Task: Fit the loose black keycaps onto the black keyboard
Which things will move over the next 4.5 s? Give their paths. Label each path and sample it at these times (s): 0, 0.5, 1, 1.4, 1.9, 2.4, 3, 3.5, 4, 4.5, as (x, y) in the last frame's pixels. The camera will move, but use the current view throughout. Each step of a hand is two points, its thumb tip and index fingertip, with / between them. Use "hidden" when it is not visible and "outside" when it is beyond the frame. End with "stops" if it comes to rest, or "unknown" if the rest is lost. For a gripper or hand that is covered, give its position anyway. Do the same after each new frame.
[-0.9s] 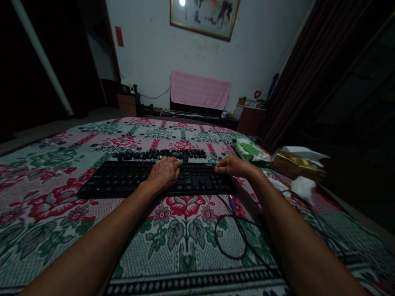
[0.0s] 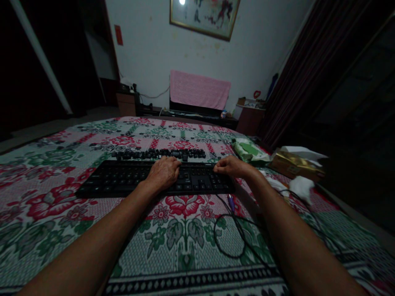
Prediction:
left hand: (179, 168)/(181, 166) (179, 168)/(181, 166) (179, 169)/(181, 166) (179, 169)/(181, 166) (179, 168)/(181, 166) (177, 168)/(180, 166) (175, 169)/(178, 166) (163, 169)/(166, 163) (163, 169)/(165, 164) (157, 167)/(157, 165)
right hand: (216, 171)/(216, 174) (215, 171)/(218, 176) (216, 171)/(217, 174) (216, 172)/(217, 174) (216, 167)/(219, 173) (213, 163)/(212, 166) stops

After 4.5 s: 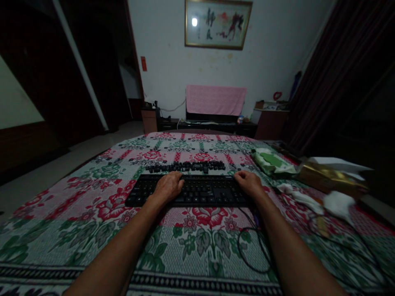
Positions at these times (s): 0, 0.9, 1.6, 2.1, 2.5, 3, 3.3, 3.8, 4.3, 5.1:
right hand: (236, 175)/(235, 177) (248, 175)/(244, 176) (245, 176)/(244, 177) (246, 180)/(244, 177) (246, 183)/(243, 175) (240, 183)/(240, 173) (239, 184)/(239, 174) (238, 183)/(239, 174) (238, 174)/(238, 178) (226, 170)/(227, 166)

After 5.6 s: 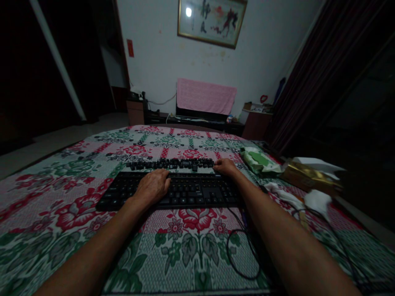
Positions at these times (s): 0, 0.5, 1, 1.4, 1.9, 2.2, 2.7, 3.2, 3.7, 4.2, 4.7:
black keycap: (215, 164) (215, 165) (215, 165) (215, 165) (215, 165) (216, 166) (215, 166) (222, 176) (221, 181) stops
right hand: (214, 168)/(215, 166) (216, 169)/(216, 168) (216, 170)/(216, 166) (216, 169)/(215, 165) (217, 170)/(215, 168) (218, 170)/(216, 167) (217, 169)/(215, 168) (224, 180)/(221, 178) (225, 186)/(221, 184) stops

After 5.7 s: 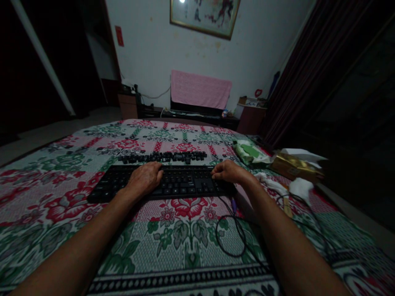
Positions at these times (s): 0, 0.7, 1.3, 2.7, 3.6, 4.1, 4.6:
black keycap: hidden hidden hidden hidden (202, 157) (208, 164) (209, 170)
left hand: (163, 171)/(162, 168) (162, 171)/(162, 168) (162, 171)/(162, 168) (170, 171)/(172, 168) (185, 177)/(185, 172) (189, 175)/(190, 171) (207, 176)/(211, 169)
right hand: (215, 178)/(213, 177) (216, 176)/(212, 174) (217, 176)/(212, 174) (216, 174)/(213, 175) (205, 159)/(202, 158) (209, 166)/(208, 167) (212, 171)/(212, 170)

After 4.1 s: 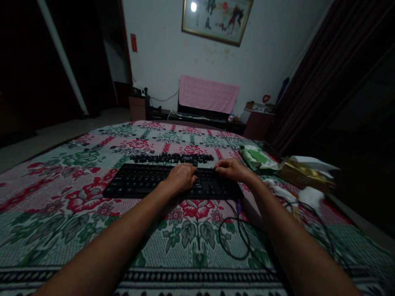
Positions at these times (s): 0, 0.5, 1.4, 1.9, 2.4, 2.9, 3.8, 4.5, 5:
black keycap: (215, 168) (217, 173) (213, 172) (215, 172) (215, 174) (214, 176) (215, 177) (214, 177) hidden
left hand: (197, 177)/(197, 173) (215, 179)/(219, 173) (212, 177)/(213, 173) (211, 176)/(214, 171) (211, 177)/(213, 174) (208, 178)/(212, 177) (208, 181)/(215, 179) (209, 183)/(217, 184) (193, 172)/(198, 172)
right hand: (217, 170)/(215, 171) (220, 174)/(220, 173) (217, 177)/(214, 174) (217, 176)/(214, 173) (217, 177)/(214, 174) (218, 180)/(215, 178) (218, 181)/(214, 181) (216, 179)/(215, 180) (214, 165)/(210, 161)

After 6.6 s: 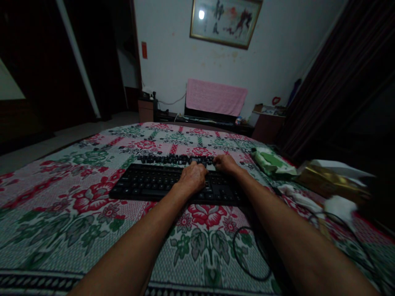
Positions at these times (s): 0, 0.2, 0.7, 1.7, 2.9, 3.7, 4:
left hand: (203, 176)/(206, 176) (204, 176)/(207, 176) (204, 176)/(206, 176) (204, 176)/(207, 176) (219, 167)/(218, 162) (215, 169)/(217, 164) (213, 166)/(216, 162)

